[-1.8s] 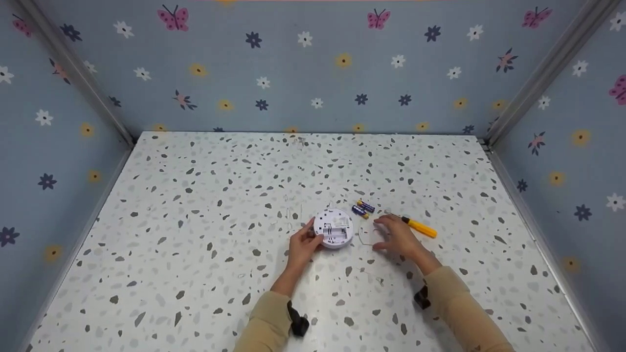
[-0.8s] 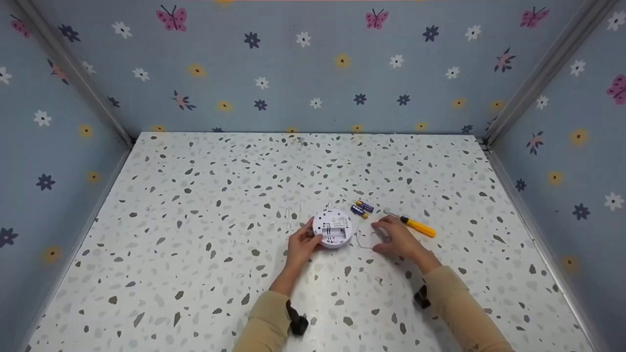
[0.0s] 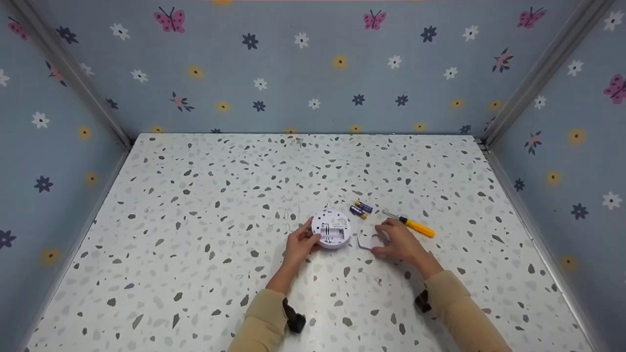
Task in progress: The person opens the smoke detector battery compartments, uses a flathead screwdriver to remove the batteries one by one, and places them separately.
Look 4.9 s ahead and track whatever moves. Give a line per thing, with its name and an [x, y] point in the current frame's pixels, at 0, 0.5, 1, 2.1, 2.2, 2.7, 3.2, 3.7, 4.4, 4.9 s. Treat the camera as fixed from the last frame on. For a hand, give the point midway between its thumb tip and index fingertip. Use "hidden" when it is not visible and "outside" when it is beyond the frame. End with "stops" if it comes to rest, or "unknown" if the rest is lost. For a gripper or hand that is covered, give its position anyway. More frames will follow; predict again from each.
white plastic mounting plate: [370, 238] [369, 239] [368, 239] [366, 236] [365, 235] [357, 229] [344, 226] [333, 224] [325, 225] [324, 227]
left hand: [310, 221] [308, 222] [306, 222] [310, 235] [311, 236] [312, 233] [313, 228] stops
right hand: [365, 234] [366, 235] [365, 234] [359, 233] [358, 231] [352, 226] [341, 222] [329, 219] [321, 222] [320, 223]

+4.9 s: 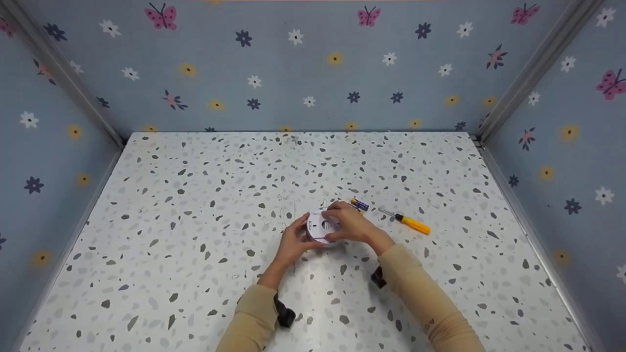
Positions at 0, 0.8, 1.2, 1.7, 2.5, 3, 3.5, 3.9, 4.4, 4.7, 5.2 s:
right hand: [316, 221] [318, 221] [319, 218] [327, 207] [331, 207] stops

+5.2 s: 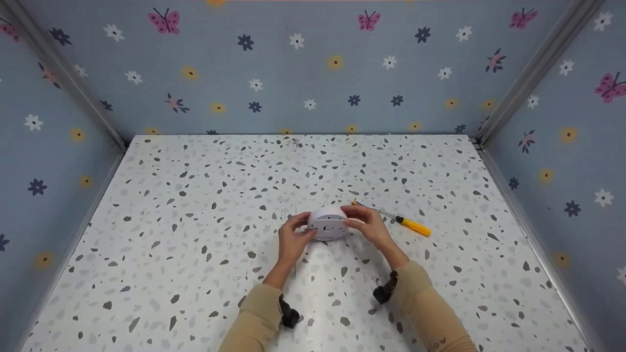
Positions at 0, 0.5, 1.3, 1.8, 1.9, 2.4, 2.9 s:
white round smoke detector: [328, 223] [327, 224] [330, 231] [331, 237] [332, 237] [330, 234] [330, 229]
left hand: [306, 217] [307, 221] [312, 227] [311, 232] [311, 232] [311, 230] [311, 225]
right hand: [335, 210] [336, 214] [338, 221] [339, 229] [339, 230] [338, 228] [336, 224]

